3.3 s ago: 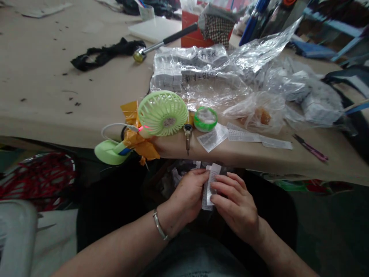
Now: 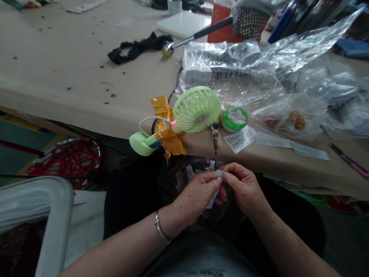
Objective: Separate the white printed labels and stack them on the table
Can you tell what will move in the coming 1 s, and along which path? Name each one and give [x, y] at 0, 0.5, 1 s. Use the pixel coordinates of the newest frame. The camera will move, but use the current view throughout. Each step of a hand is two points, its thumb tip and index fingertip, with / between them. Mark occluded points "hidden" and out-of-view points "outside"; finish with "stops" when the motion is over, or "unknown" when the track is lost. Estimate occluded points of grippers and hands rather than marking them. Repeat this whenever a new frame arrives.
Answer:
white printed label bunch: [215, 189] [215, 163] [216, 161]
left hand: [226, 179]/[228, 191] [213, 162]/[218, 164] [212, 158]/[217, 163]
right hand: [222, 173]/[222, 177] [217, 162]/[217, 165] [219, 159]/[217, 162]

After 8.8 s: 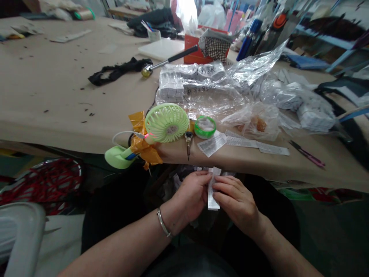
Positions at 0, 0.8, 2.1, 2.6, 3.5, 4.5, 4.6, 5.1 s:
white printed label: [212, 190] [210, 193] [201, 196] [202, 201] [196, 204] [189, 172] [189, 170] [187, 167]
white printed label: hidden [273, 150] [202, 199] hidden hidden hidden hidden hidden
left hand: [218, 177]/[217, 176] [215, 179]/[217, 180] [210, 180]/[211, 181] [211, 183]/[216, 188] [210, 192]/[210, 197] [188, 172]/[193, 175] [186, 170]/[191, 172] [185, 165]/[190, 169]
right hand: [218, 198]/[213, 198] [258, 163]/[267, 148] [209, 204]/[203, 205] [212, 183]/[212, 181] [206, 190]/[200, 180] [192, 171]/[192, 173] [191, 169]/[191, 172] [192, 164]/[191, 167]

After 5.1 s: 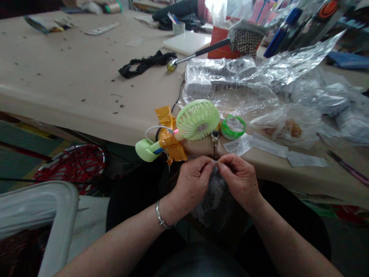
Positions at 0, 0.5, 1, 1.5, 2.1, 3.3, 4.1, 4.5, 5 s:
white printed label: hidden hidden hidden [249, 155] [232, 187] [237, 193] [237, 192] [230, 191] [230, 199]
white printed label: hidden hidden hidden hidden [271, 146] [232, 195] hidden hidden hidden
white printed label: hidden hidden hidden hidden hidden [320, 159] [244, 195] hidden hidden
left hand: [212, 164]/[217, 169] [212, 162]/[216, 167] [209, 175]/[214, 175] [229, 176]/[232, 181] [240, 177]/[243, 180] [247, 181]/[249, 184] [244, 184]/[246, 186] [240, 180]/[237, 184] [238, 185]/[245, 194]
right hand: [219, 164]/[218, 167] [219, 162]/[218, 165] [239, 171]/[236, 168] [252, 167]/[245, 164] [252, 161]/[262, 143] [260, 192]/[257, 181] [249, 206]/[243, 204] [233, 203]/[226, 202] [242, 183]/[241, 181]

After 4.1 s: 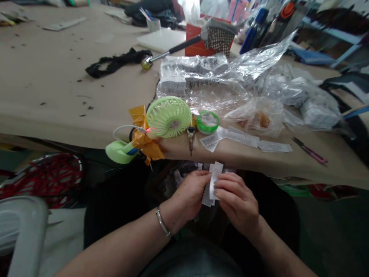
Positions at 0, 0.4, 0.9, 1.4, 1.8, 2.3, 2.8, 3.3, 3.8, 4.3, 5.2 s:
white printed label: [212, 184] [206, 184] [207, 191] [201, 199] [203, 207] [198, 198] [194, 198] [191, 189] [191, 164] [192, 161] [191, 166]
left hand: [219, 176]/[221, 177] [214, 173]/[213, 176] [213, 178]/[220, 184] [214, 186]/[214, 195] [217, 197]/[215, 206] [210, 188]/[210, 198] [206, 186]/[206, 197] [201, 182]/[203, 194] [188, 164]/[192, 169] [188, 161]/[192, 167] [187, 166]/[191, 176]
right hand: [222, 195]/[216, 194] [209, 194]/[203, 194] [217, 175]/[217, 174] [208, 184]/[206, 179] [209, 198]/[203, 192] [209, 188]/[203, 173] [205, 185]/[200, 173] [197, 176]/[198, 181] [193, 162]/[193, 167] [195, 159]/[193, 162] [200, 165]/[197, 162]

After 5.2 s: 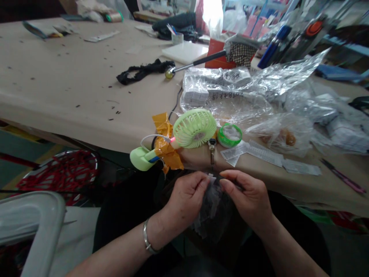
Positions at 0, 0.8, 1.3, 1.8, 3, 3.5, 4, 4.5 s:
white printed label: hidden [244, 167] [234, 199] [232, 203] [227, 209] [231, 209] [222, 208] [222, 208]
white printed label: hidden hidden [269, 154] [262, 177] hidden hidden hidden hidden
white printed label: hidden hidden hidden [312, 169] [300, 172] [277, 196] [224, 217] hidden
left hand: [208, 179]/[211, 190] [236, 183]/[239, 191] [242, 185]/[245, 188] [239, 190]/[243, 192] [235, 194]/[237, 195] [239, 196]/[243, 198] [232, 195]/[231, 195] [231, 194]/[234, 198]
right hand: [223, 180]/[220, 176] [247, 179]/[241, 178] [253, 171]/[263, 152] [269, 181]/[264, 181] [292, 183]/[292, 172] [272, 206]/[269, 203] [229, 218]/[222, 220] [237, 208]/[236, 201]

